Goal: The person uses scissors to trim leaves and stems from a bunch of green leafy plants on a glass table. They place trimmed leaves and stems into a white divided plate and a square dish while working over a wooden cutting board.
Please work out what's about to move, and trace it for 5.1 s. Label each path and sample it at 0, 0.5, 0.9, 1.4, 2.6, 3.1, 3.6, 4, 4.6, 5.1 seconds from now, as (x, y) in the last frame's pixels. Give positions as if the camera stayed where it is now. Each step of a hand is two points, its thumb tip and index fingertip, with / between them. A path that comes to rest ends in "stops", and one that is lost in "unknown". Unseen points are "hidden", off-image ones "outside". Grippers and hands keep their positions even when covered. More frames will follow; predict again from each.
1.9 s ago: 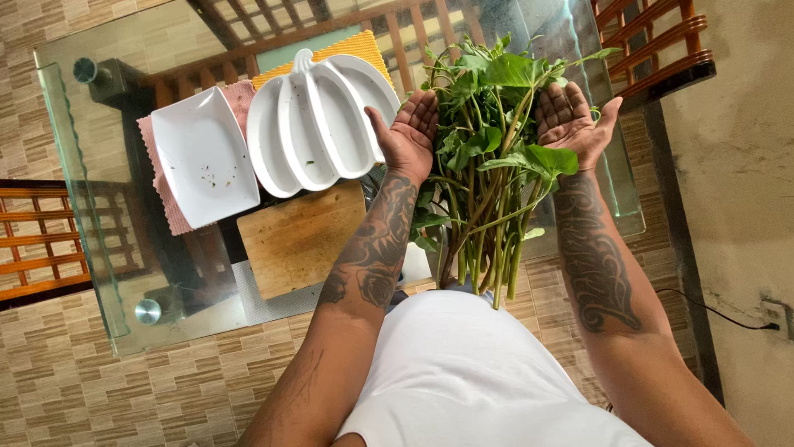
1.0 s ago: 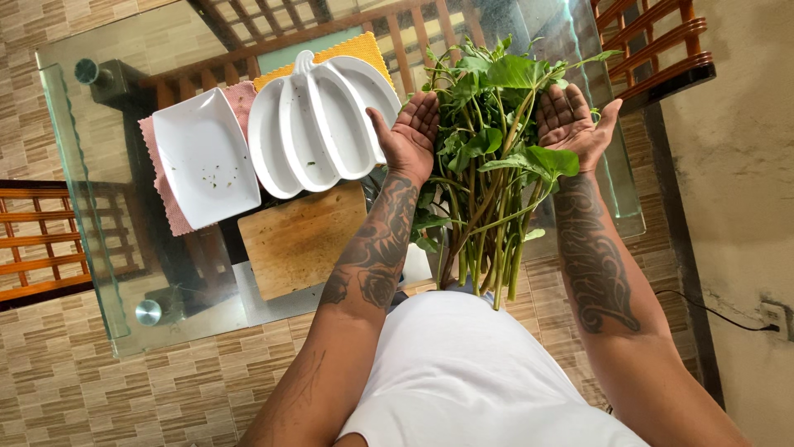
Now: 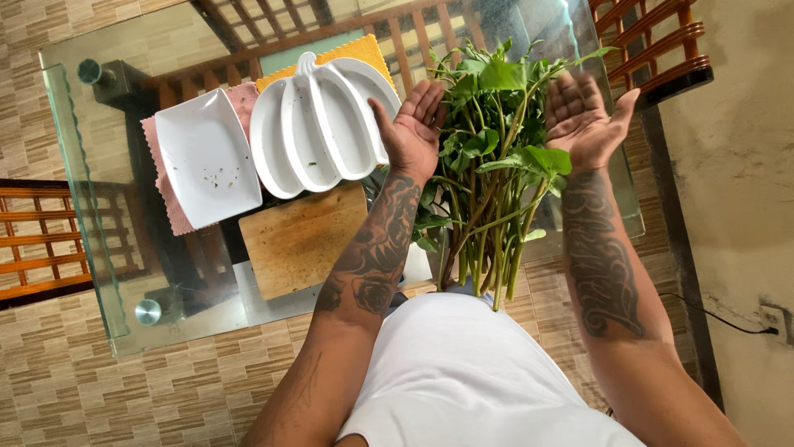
white-handled scissors: hidden hidden (390, 227) (390, 227) (390, 227) (401, 228) (319, 308) (271, 306) (299, 303) (307, 299)
long brownish-green plant stalk: hidden hidden (493, 209) (466, 187) (204, 229) (186, 234) (171, 238) (187, 241) (211, 246) (221, 241)
left hand: (368, 101)/(428, 81) (453, 132)/(448, 153) (478, 252)/(460, 238) (453, 248)/(442, 224) (263, 278)/(250, 280) (234, 295)/(213, 297) (223, 284)/(205, 291) (232, 297)/(210, 300) (220, 282)/(237, 295) (232, 284)/(241, 260)
right hand: (642, 93)/(579, 71) (694, 75)/(656, 80) (500, 228)/(505, 232) (436, 286)/(446, 267) (400, 254)/(412, 230) (397, 247)/(416, 242) (307, 345)/(325, 310) (273, 333)/(283, 307) (297, 317)/(306, 310) (304, 311)/(316, 316)

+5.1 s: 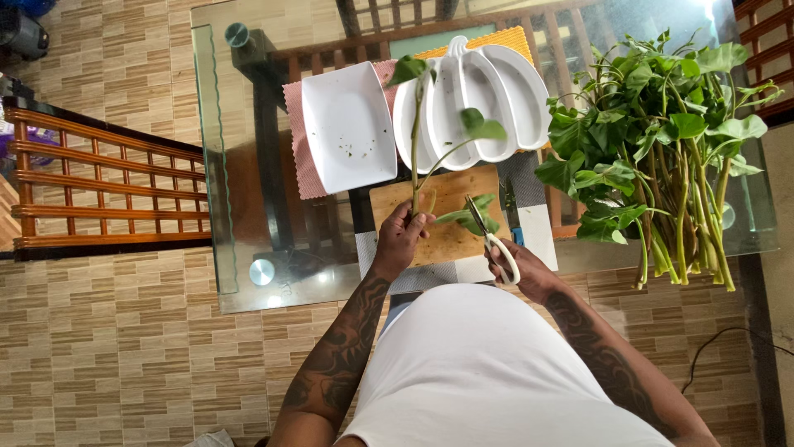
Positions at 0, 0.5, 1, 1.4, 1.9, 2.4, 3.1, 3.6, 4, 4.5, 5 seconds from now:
white-handled scissors: (490, 240) (484, 217) (488, 204) (478, 223) (478, 231) (465, 223) (474, 228) (482, 226) (471, 229) (482, 223) (486, 230)
long brownish-green plant stalk: (414, 174) (421, 173) (427, 201) (416, 204) (409, 219) (413, 231) (396, 238) (397, 232) (405, 232) (415, 234) (406, 230)
left hand: (420, 215)/(422, 197) (423, 211)/(426, 203) (422, 227)/(426, 223) (418, 207)/(427, 209) (415, 197)/(416, 189) (420, 202)/(420, 192) (424, 202)/(424, 194) (416, 187)/(375, 176) (428, 188)/(386, 172) (439, 193)/(424, 189) (425, 197)/(422, 168)
right hand: (490, 249)/(489, 259) (482, 240)/(477, 232) (485, 214)/(483, 224) (478, 230)/(476, 247) (478, 238)/(479, 250) (470, 236)/(465, 241) (487, 235)/(472, 248) (494, 231)/(473, 247) (482, 232)/(463, 250) (489, 224)/(477, 241) (480, 238)/(484, 242)

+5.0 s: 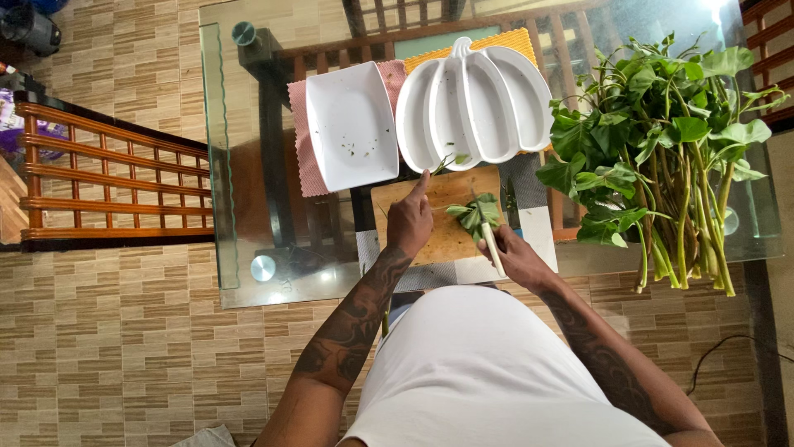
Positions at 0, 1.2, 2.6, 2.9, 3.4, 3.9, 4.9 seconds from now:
white-handled scissors: (488, 233) (515, 207) (499, 189) (499, 189) (499, 189) (539, 189) (499, 227)
long brownish-green plant stalk: (407, 232) (389, 224) (384, 204) (384, 204) (384, 204) (402, 215) (348, 155)
handful of cut green leaves: (476, 214) (476, 214) (361, 103) (348, 88) (363, 99) stops
left hand: (427, 199)/(424, 170) (409, 183)/(400, 161) (365, 112)/(354, 99) (351, 110)/(347, 93) (339, 193)/(340, 201) (385, 267)/(379, 258) (399, 198)/(392, 193)
right hand: (481, 241)/(486, 245) (510, 220)/(522, 227) (367, 100)/(364, 89) (351, 87)/(333, 56) (443, 112)/(446, 93) (532, 220)/(541, 206) (496, 256)/(496, 245)

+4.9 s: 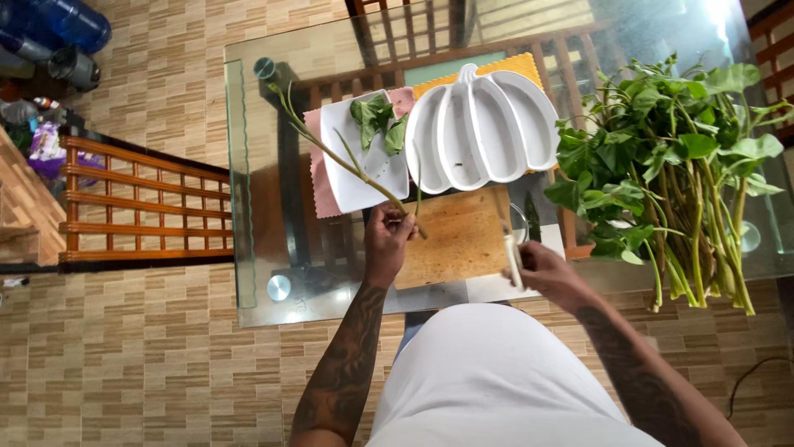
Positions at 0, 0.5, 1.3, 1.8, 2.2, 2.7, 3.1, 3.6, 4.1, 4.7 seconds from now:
white-handled scissors: (510, 242) (481, 256) (484, 265) (484, 245) (481, 244) (474, 254) (489, 256) (488, 223) (472, 249) (501, 269)
long brownish-green plant stalk: (362, 175) (395, 173) (434, 189) (457, 210) (459, 214) (453, 218) (439, 222) (432, 227) (424, 254) (418, 264)
left hand: (411, 216)/(404, 211) (451, 214)/(450, 213) (459, 235)/(455, 235) (460, 241)/(450, 240) (459, 253)/(450, 245) (459, 210)/(453, 211) (450, 205)/(445, 206) (449, 218)/(446, 217) (445, 240)/(441, 244) (431, 256)/(434, 263)
right hand: (508, 271)/(507, 260) (475, 273)/(486, 276) (479, 270)/(487, 286) (484, 248)/(486, 267) (484, 243)/(487, 267) (469, 254)/(482, 272) (479, 260)/(492, 274) (483, 252)/(507, 225) (469, 273)/(489, 255) (504, 277)/(508, 291)

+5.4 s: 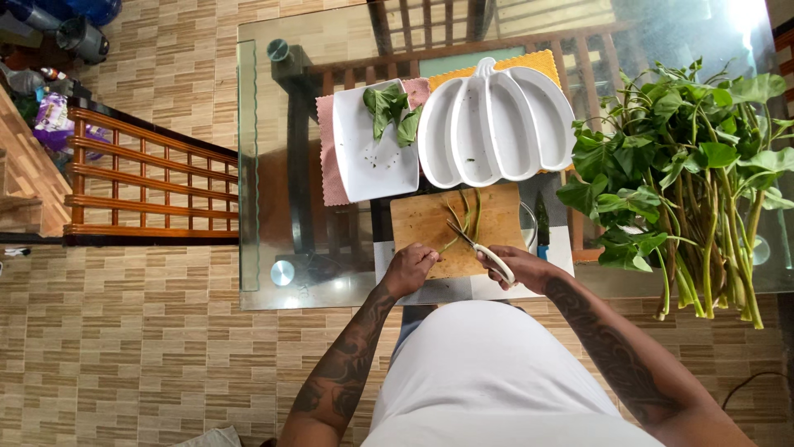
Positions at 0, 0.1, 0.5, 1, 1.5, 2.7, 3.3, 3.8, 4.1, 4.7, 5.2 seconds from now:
white-handled scissors: (479, 250) (478, 251) (510, 232) (514, 206) (523, 213) stops
long brownish-green plant stalk: (419, 263) (419, 264) (408, 256) (421, 232) (421, 232) (421, 232) (344, 162) (352, 151) stops
slender green stalk with leaves: hidden hidden hidden hidden hidden hidden hidden (754, 178) outside outside (454, 182)
bunch of short cut stem pieces: (465, 219) (465, 219) (465, 219) (464, 211) (457, 216) (396, 164) stops
left hand: (435, 255)/(438, 259) (433, 255)/(435, 260) (417, 225)/(411, 225) (467, 221)/(446, 213) (459, 216)/(451, 208) (420, 229)/(402, 237) (357, 151)/(347, 155) (424, 147)/(407, 140) (497, 185)/(485, 175) (543, 203)/(542, 194) (490, 211)/(483, 202)
right hand: (477, 253)/(484, 268) (475, 257)/(484, 270) (512, 251)/(523, 245) (504, 226)/(508, 217) (459, 216)/(455, 212) (381, 105)/(382, 108) (501, 211)/(502, 205) (742, 222)/(774, 220) outside outside (496, 206)/(483, 225)

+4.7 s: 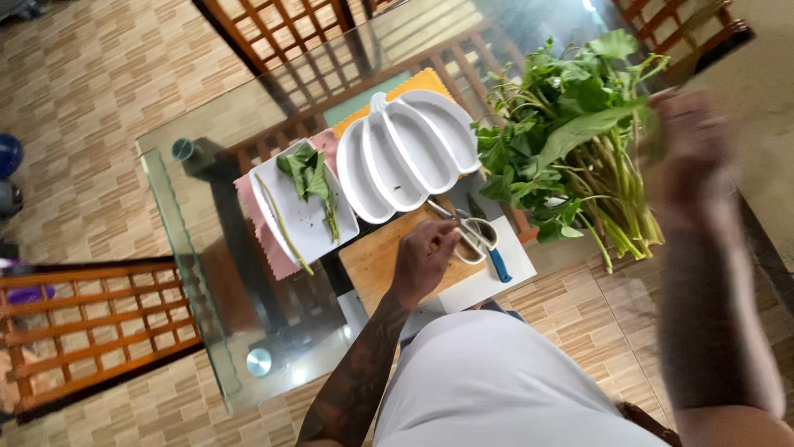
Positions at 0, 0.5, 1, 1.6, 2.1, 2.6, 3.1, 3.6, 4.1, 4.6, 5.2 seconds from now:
white-handled scissors: (464, 228) (464, 228) (468, 230) (454, 271) (441, 277) (449, 278) (454, 278) (443, 254) (446, 258) (451, 282) (455, 250)
slender green stalk with leaves: (639, 124) (374, 239) (344, 243) (318, 244) (355, 238) (375, 246) (380, 236) (385, 237) (386, 243) (394, 234) (388, 241)
left hand: (456, 235)/(455, 225) (416, 255)/(407, 249) (373, 260)/(369, 249) (349, 256)/(350, 245) (389, 263)/(391, 257) (386, 262)/(403, 262) (388, 263)/(398, 258) (392, 271)/(400, 266) (397, 279)/(403, 270) (389, 255)/(393, 249) (388, 272)/(384, 275)
right hand: (651, 137)/(655, 133) (420, 248)/(416, 269) (469, 253)/(475, 227) (465, 291)/(452, 291) (441, 296)/(436, 305) (451, 290)/(454, 303) (447, 285)/(455, 299) (445, 258)/(442, 278) (444, 266)/(445, 280) (444, 290)/(454, 304) (449, 258)/(451, 272)

